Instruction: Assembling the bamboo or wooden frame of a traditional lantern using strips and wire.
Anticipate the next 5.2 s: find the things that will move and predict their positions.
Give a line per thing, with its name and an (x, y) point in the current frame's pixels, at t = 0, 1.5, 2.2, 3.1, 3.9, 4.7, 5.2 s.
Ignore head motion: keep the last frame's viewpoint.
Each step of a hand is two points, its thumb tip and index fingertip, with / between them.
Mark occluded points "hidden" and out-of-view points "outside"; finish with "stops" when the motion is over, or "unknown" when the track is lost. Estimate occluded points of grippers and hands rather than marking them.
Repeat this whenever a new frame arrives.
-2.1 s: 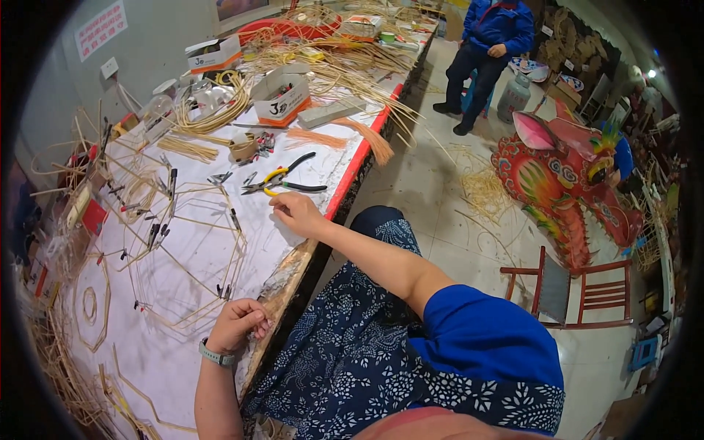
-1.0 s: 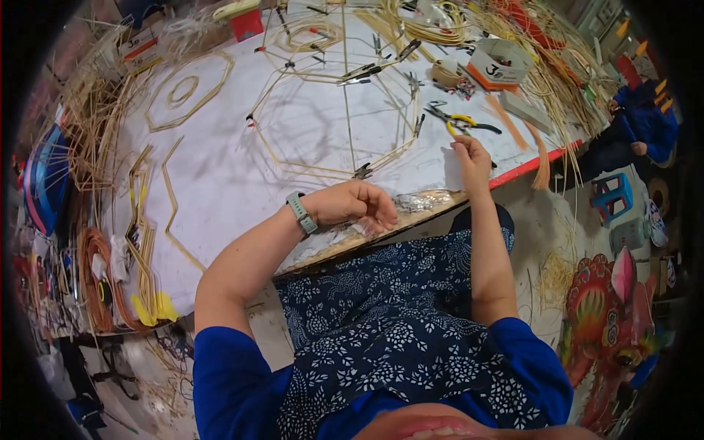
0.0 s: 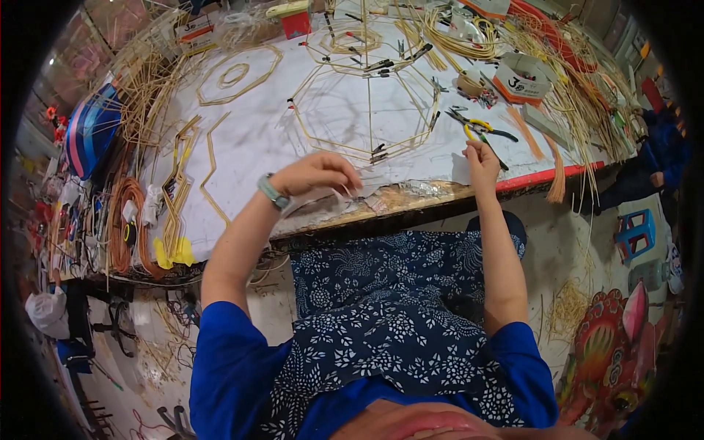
long bent bamboo strip: hidden hidden hidden (166, 187) outside outside hidden
octagonal bamboo lantern frame: (365, 82) (352, 84) (350, 76) stops
left hand: (345, 179)/(355, 180) (326, 97)/(330, 93) (203, 204)/(196, 208) (147, 178)/(152, 174) outside outside outside
right hand: (467, 149)/(464, 145) (440, 100)/(439, 97) (434, 105)/(431, 102) (446, 100)/(442, 98) unknown

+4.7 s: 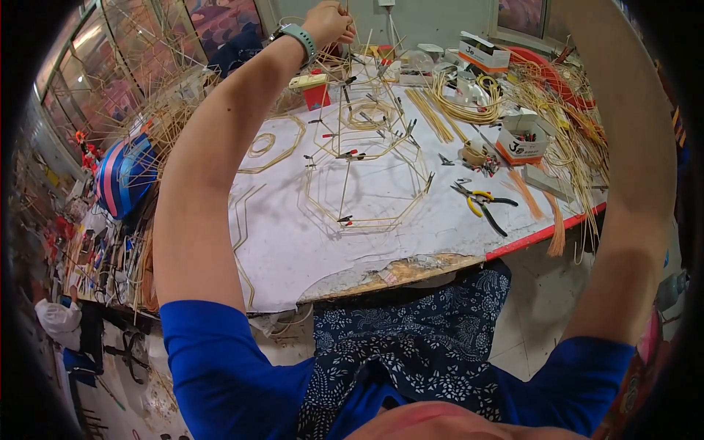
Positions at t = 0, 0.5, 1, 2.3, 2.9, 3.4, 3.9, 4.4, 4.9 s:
long bent bamboo strip: (348, 11) hidden hidden (371, 155) (371, 158) (371, 159) (364, 148) (362, 144) (361, 143)
octagonal bamboo lantern frame: (365, 156) (365, 156) (365, 156) (365, 156) (359, 161) (354, 163) (352, 153) stops
left hand: (340, 18)/(340, 23) (334, 38)/(327, 35) (346, 50)/(332, 31) (373, 70)/(363, 59) (362, 64)/(360, 52) (378, 180)/(373, 169) (355, 145)/(359, 141) (350, 144)/(354, 141) (349, 144)/(353, 141)

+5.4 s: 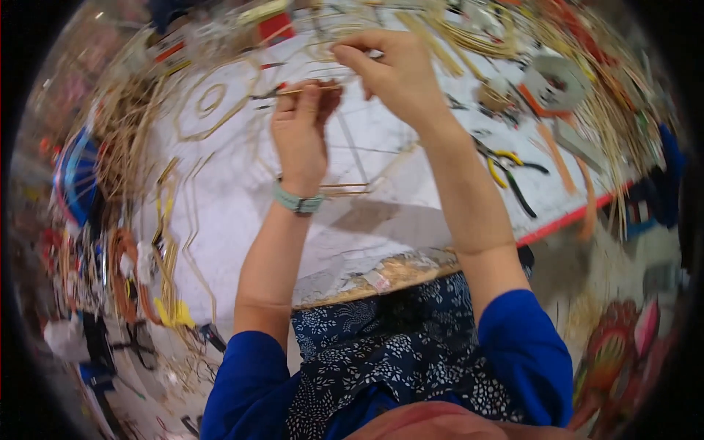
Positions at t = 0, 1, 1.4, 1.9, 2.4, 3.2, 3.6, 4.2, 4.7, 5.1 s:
silver alligator clip: (482, 133) (473, 137) (469, 138) (466, 158) (374, 78) (348, 77) stops
right hand: (339, 56)/(339, 55) (476, 130)/(469, 124) (479, 150)/(472, 141) (472, 159)/(471, 152) (403, 75)/(387, 64) (365, 69)/(358, 61) (360, 73)/(353, 63) (518, 108)/(518, 102) (503, 115)/(506, 112) (521, 126)/(519, 125)

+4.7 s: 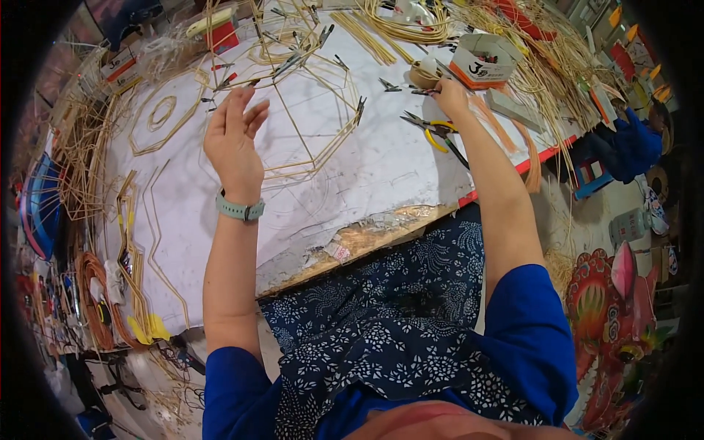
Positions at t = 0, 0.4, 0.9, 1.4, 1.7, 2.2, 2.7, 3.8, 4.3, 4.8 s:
long bent bamboo strip: (273, 78) (273, 78) (273, 78) (273, 78) (273, 78) (273, 78) (273, 78) (277, 93) (276, 93) (274, 86)
octagonal bamboo lantern frame: (280, 82) (280, 82) (280, 82) (280, 82) (280, 82) (280, 82) (280, 82) (284, 112) stops
dark alligator clip: hidden hidden (422, 91) (421, 90) (391, 101) (313, 155) (320, 137) (319, 127) (319, 126) (325, 140)
left hand: (233, 100)/(243, 93) (267, 140)/(271, 132) (291, 153)/(292, 145) (301, 155)/(302, 147) (308, 157)/(308, 149) (301, 159)/(301, 153) (297, 155)/(289, 142) (306, 161)/(305, 153) stops
right hand: (436, 93)/(439, 90) (454, 100)/(453, 100) (430, 94)/(427, 88) (430, 93)/(427, 86) (398, 110)/(392, 100) (317, 161)/(308, 147) (332, 144)/(326, 131) (324, 134)/(317, 129) (324, 133)/(316, 129) (337, 139)/(331, 130)

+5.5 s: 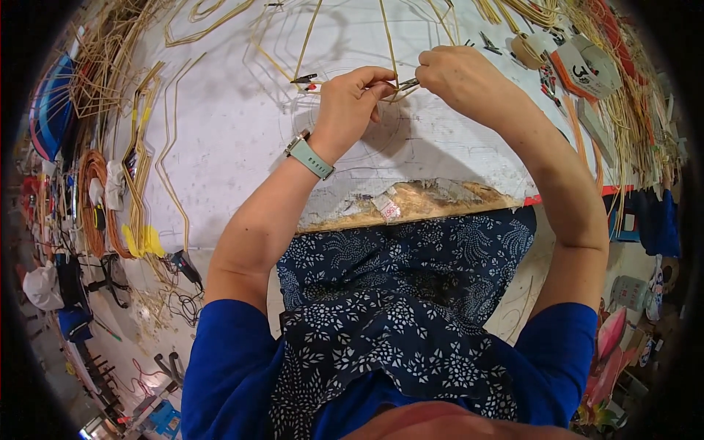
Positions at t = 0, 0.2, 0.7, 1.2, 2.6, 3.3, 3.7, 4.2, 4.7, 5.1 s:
long bent bamboo strip: (382, 4) (382, 5) (382, 5) (385, 12) outside stops
octagonal bamboo lantern frame: (357, 27) (357, 28) (357, 28) (359, 31) outside stops
left hand: (382, 86)/(393, 79) (380, 86)/(393, 79) (379, 86)/(392, 79) (383, 85)/(393, 78) (388, 88)/(389, 78) (367, 68)/(368, 58) (297, 35)/(298, 27) (315, 38)/(320, 38) (314, 37)/(316, 35) (468, 225)/(500, 207)
right hand: (437, 79)/(440, 81) (432, 80)/(435, 82) (426, 79)/(429, 76) (421, 81)/(416, 72) (459, 52)/(456, 43) (488, 51)/(485, 45) (488, 57)/(488, 51) (487, 58)/(486, 51) (488, 58)/(486, 53) (493, 61)/(492, 57)

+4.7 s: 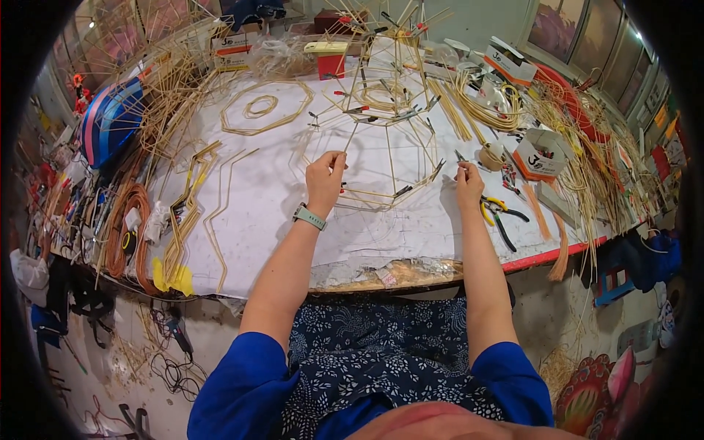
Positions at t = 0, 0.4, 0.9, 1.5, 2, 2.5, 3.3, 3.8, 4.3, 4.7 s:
octagonal bamboo lantern frame: (377, 121) (377, 121) (377, 121) (377, 121) (374, 130) (375, 136) (372, 141) (373, 142) (370, 150) (371, 152)
small white glue bottle: hidden hidden hidden hidden (503, 149) (466, 135) (446, 130) (448, 129) (444, 213) (443, 208)
left hand: (343, 156)/(343, 155) (431, 248)/(451, 242) (339, 408)/(408, 425) (381, 171)/(379, 165) (385, 204)/(380, 200) (377, 197)/(377, 202) stops
right hand: (460, 169)/(459, 166) (464, 171)/(464, 168) (457, 169)/(457, 165) (461, 168)/(463, 164) (496, 148)/(508, 147) (467, 132)/(464, 128) (435, 135)/(443, 133) (438, 134)/(446, 129) (436, 217)/(440, 211) (436, 213)/(441, 208)

